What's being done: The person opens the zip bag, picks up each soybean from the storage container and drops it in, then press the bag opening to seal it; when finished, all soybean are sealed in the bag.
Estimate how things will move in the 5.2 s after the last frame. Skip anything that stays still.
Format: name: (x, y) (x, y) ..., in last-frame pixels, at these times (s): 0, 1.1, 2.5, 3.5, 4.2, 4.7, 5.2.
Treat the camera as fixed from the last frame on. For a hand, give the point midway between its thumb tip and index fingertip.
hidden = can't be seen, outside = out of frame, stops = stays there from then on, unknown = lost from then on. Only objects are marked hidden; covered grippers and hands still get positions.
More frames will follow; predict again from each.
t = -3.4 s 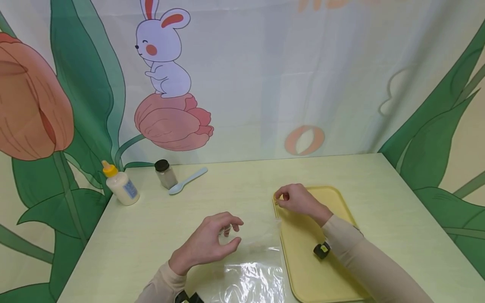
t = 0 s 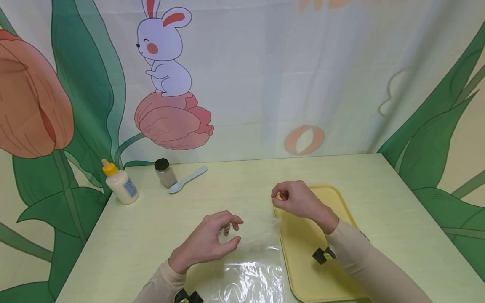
small pale soybean: (273, 199) (255, 211) hidden hidden hidden hidden hidden
right hand: (271, 196) (255, 208) (254, 208) (267, 193) (271, 191) (273, 193) (274, 196)

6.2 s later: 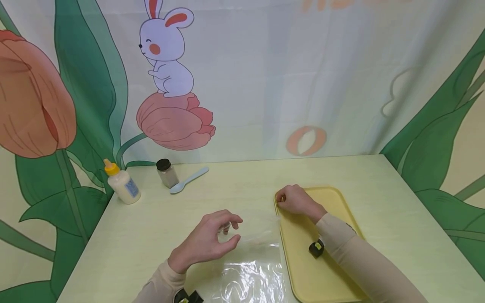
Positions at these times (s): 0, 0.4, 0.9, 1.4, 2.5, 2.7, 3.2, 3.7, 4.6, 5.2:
small pale soybean: (278, 203) (278, 201) (278, 197) (277, 196) (269, 208) (268, 210) (267, 212) hidden hidden hidden
right hand: (275, 199) (275, 197) (275, 194) (275, 193) (268, 205) (267, 208) (266, 209) (268, 208) (274, 193) (276, 191)

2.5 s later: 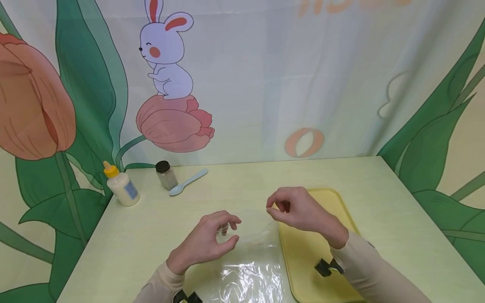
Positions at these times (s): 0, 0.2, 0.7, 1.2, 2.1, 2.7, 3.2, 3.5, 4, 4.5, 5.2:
right hand: (267, 206) (266, 208) (265, 210) (266, 209) (273, 194) (275, 192) (275, 194) (276, 195) stops

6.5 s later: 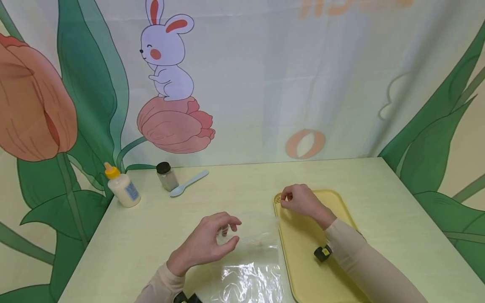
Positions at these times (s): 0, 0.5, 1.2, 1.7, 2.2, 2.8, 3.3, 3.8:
small pale soybean: (282, 200) (280, 199) (273, 201) (266, 204) (260, 209) (254, 221) hidden hidden
right hand: (279, 198) (277, 197) (273, 198) (267, 201) (261, 207) (256, 218) (255, 220) (256, 215)

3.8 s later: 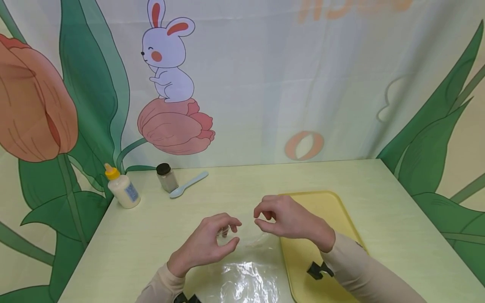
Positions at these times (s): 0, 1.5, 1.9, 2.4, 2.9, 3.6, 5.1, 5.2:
right hand: (256, 215) (268, 192) (272, 192) (274, 193) (275, 194) stops

